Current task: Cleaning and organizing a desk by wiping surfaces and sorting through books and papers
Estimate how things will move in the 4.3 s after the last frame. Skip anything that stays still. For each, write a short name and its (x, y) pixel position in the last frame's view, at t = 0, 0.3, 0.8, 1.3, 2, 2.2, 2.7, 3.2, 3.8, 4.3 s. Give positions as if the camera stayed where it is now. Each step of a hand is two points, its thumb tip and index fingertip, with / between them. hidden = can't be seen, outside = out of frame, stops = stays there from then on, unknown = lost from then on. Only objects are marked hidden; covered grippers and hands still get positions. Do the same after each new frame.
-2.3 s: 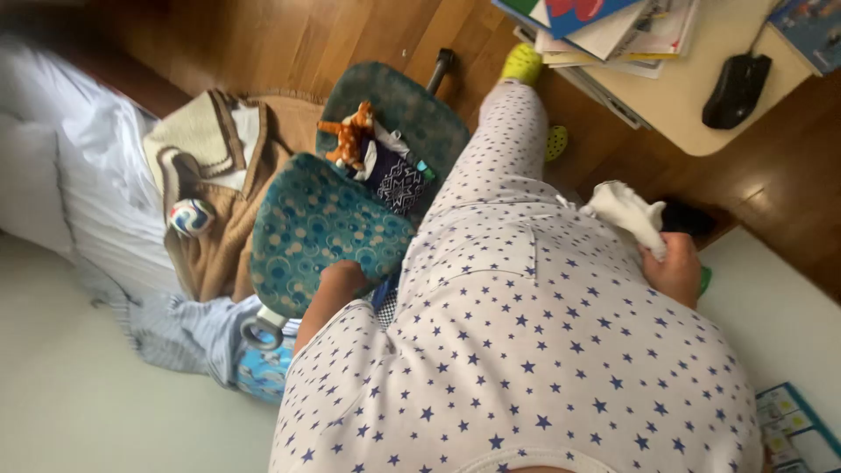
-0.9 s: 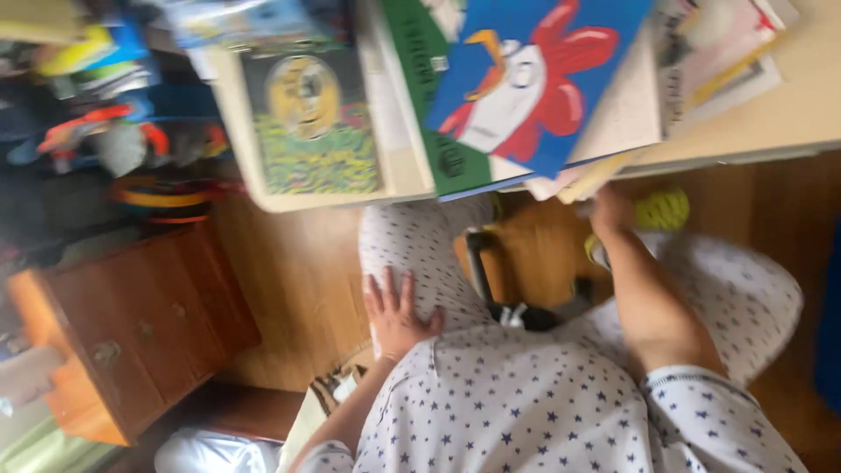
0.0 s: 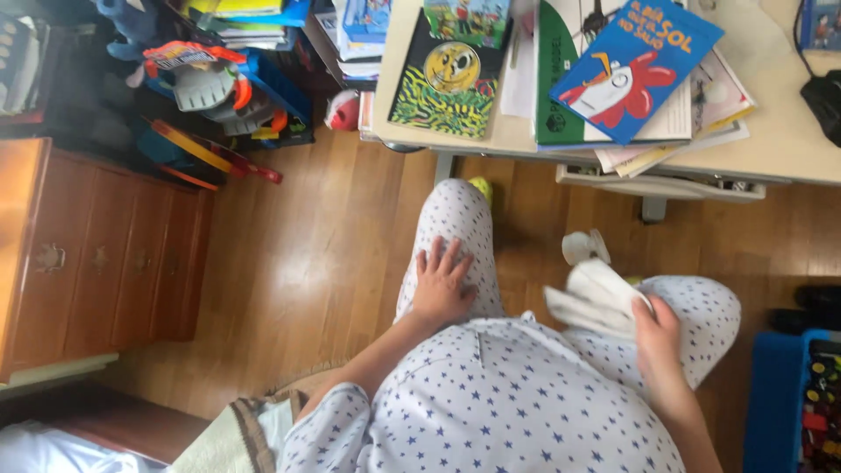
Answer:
white cleaning cloth: (598, 301) (603, 301) (600, 280) (607, 250) (612, 171) (599, 207) (539, 186) (696, 196) (599, 308) (625, 274)
blue cartoon tin lunchbox: (467, 18) (467, 18) outside (493, 2) (557, 162) (569, 168) (604, 179) (569, 213) (533, 269) (540, 257)
left hand: (472, 292)/(470, 255) (438, 192)/(428, 169) (448, 26)/outside (475, 37)/outside (545, 197)/(518, 122) (546, 203)/(517, 125) (543, 216)/(517, 128) (529, 237)/(533, 144) (498, 281)/(507, 190) (492, 275)/(508, 217)
right hand: (637, 301)/(636, 294) (631, 295)/(628, 282) (641, 282)/(635, 270) (646, 251)/(643, 233) (586, 188)/(594, 167) (636, 169)/(652, 150) (509, 207)/(525, 174) (766, 181)/(750, 167) (560, 269)/(540, 254) (653, 257)/(632, 240)

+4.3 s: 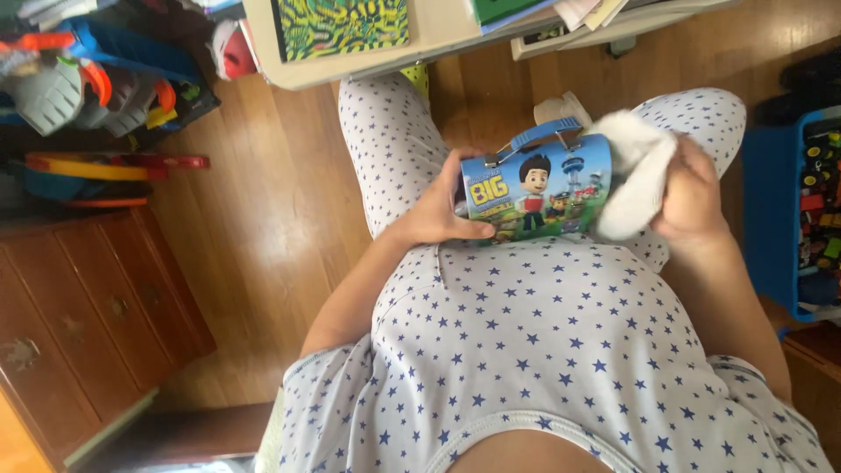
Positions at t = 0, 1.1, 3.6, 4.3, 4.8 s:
white cleaning cloth: (636, 171) (518, 139) hidden hidden (647, 72)
blue cartoon tin lunchbox: (536, 191) (483, 223) hidden hidden hidden
left hand: (490, 232)/(484, 157) (468, 126)/(513, 133) outside outside (220, 64)/(205, 45)
right hand: (664, 141)/(634, 128) (464, 237)/(445, 202) unknown

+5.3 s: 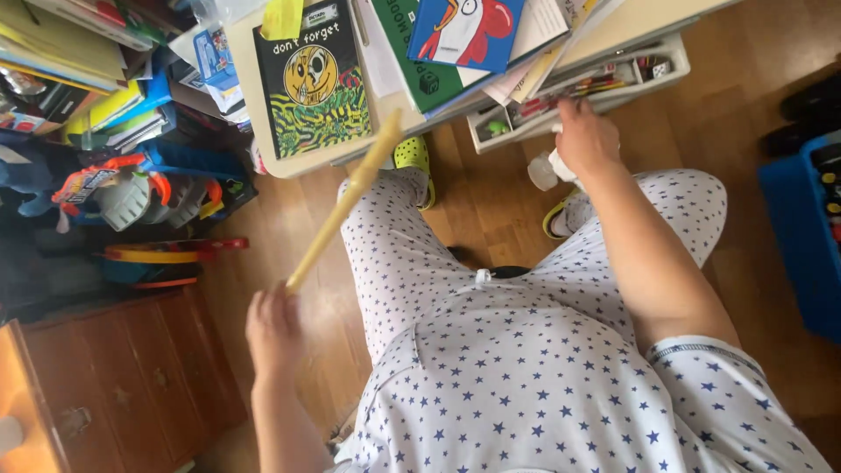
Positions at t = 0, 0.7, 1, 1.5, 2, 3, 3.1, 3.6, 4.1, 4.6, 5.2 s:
white cleaning cloth: (562, 160) (582, 238) (582, 245) (583, 245) (585, 248) (549, 182) (548, 184) (537, 204) (514, 205) (522, 197) (521, 194)
long pale yellow stick: (346, 201) (484, 184) (508, 180) (493, 136) (542, 116) hidden hidden hidden hidden hidden hidden
white desk drawer with stationery: (581, 100) (582, 154) (584, 157) (588, 161) (591, 162) (542, 114) (538, 112) (539, 97) stops
yellow sticky note: (282, 18) (282, 18) (282, 18) (282, 18) (282, 18) hidden hidden (293, 27) (312, 52) (301, 90) (302, 100)
left hand: (291, 296)/(283, 282) (423, 262)/(421, 253) (458, 255)/(460, 261) (473, 196)/(473, 199) (533, 172)/(541, 154) (281, 163)/(262, 153) (281, 150)/(257, 142) (291, 41)/(264, 38) (285, 50)/(276, 38) (267, 86)/(256, 70) (268, 96)/(257, 80)
right hand: (563, 131)/(564, 108) (584, 239)/(588, 210) (583, 247)/(588, 217) (585, 250)/(591, 219) (585, 251)/(593, 219) (548, 159)/(564, 112) (547, 159)/(562, 109) (540, 193)/(543, 157) (515, 209)/(513, 179) stops

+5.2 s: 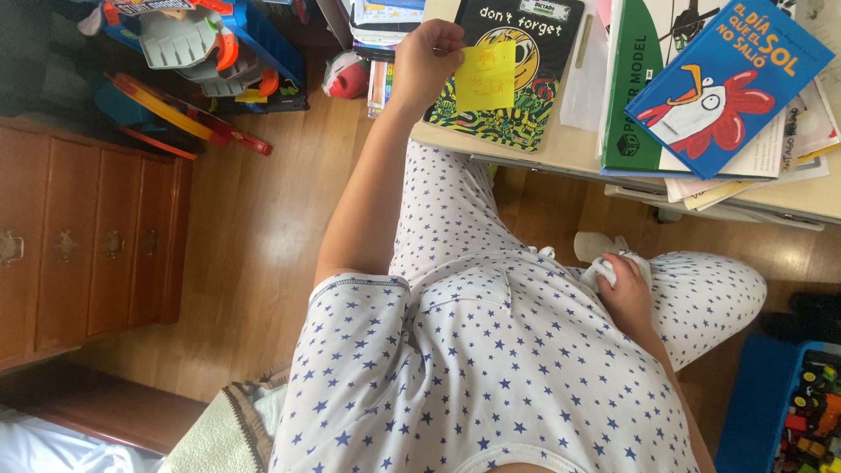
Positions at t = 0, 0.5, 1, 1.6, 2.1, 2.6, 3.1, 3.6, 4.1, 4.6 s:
yellow sticky note: (485, 76) (485, 75) (486, 73) (486, 70) (487, 73) (483, 75) (481, 82) (473, 88) (433, 97) (448, 128)
left hand: (460, 54)/(459, 32) (460, 52)/(460, 30) (460, 49)/(460, 30) (462, 47)/(461, 29) (462, 48)/(461, 32) (461, 49)/(459, 32) (459, 50)/(459, 35) (458, 51)/(457, 36) (446, 52)/(456, 42) (415, 57)/(496, 46)

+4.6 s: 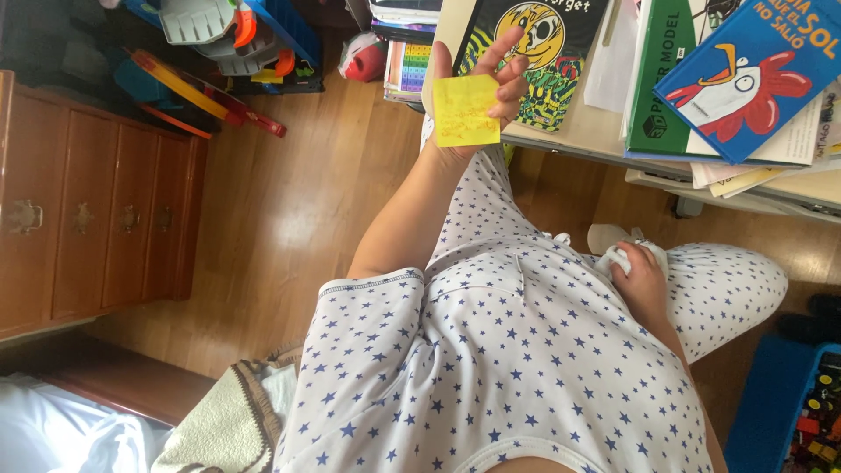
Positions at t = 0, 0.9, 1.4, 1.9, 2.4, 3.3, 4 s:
yellow sticky note: (467, 110) (475, 122) (485, 131) stops
left hand: (434, 38)/(518, 28) (441, 47)/(536, 38) (448, 63)/(536, 51) (454, 61)/(545, 52) (455, 58)/(549, 52) stops

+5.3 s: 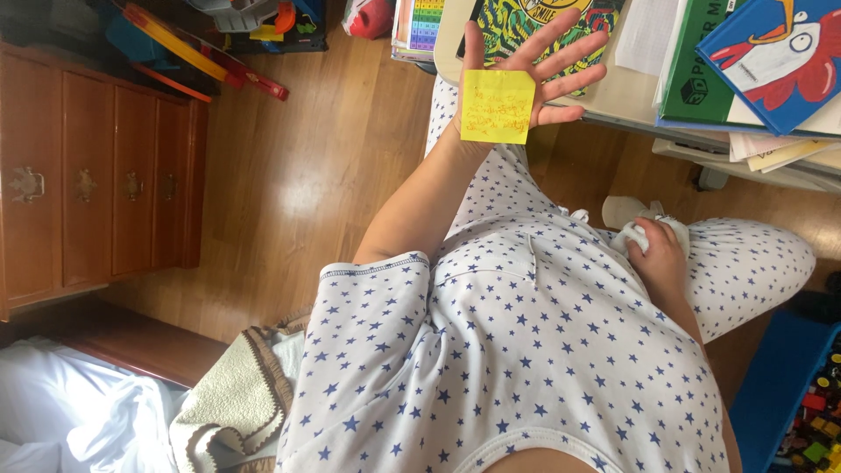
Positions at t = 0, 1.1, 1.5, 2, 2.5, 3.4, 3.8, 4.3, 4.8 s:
white cleaning cloth: (640, 236) (645, 231) (685, 204) (659, 261) (666, 281) (671, 221) (628, 156) (489, 100) (527, 34)
white desk drawer with stationery: (749, 169) (749, 169) (802, 212) (808, 220) (821, 224) (805, 187) outside stops
yellow sticky note: (497, 106) (497, 111) (518, 222) (673, 208) (811, 199) hidden hidden hidden hidden
black smiley-face notebook: (547, 20) (547, 20) (547, 20) (547, 20) (547, 20) (549, 16) (567, 33) (508, 114) (237, 86)
left hand: (466, 20)/(578, 10) (480, 36)/(518, 55) (528, 173)/(538, 193) (652, 201)/(656, 184) (774, 199)/(803, 176) (541, 74)/(521, 29) (541, 75)/outside (478, 159)/(469, 122) (271, 160)/(231, 142)
right hand: (629, 239)/(638, 220) (637, 231)/(645, 212) (747, 188)/(738, 173) (706, 246)/(700, 236) (711, 266)/(705, 258) (726, 198)/(724, 192) (635, 149)/(662, 118) (489, 132)/(477, 102) (475, 7)/outside

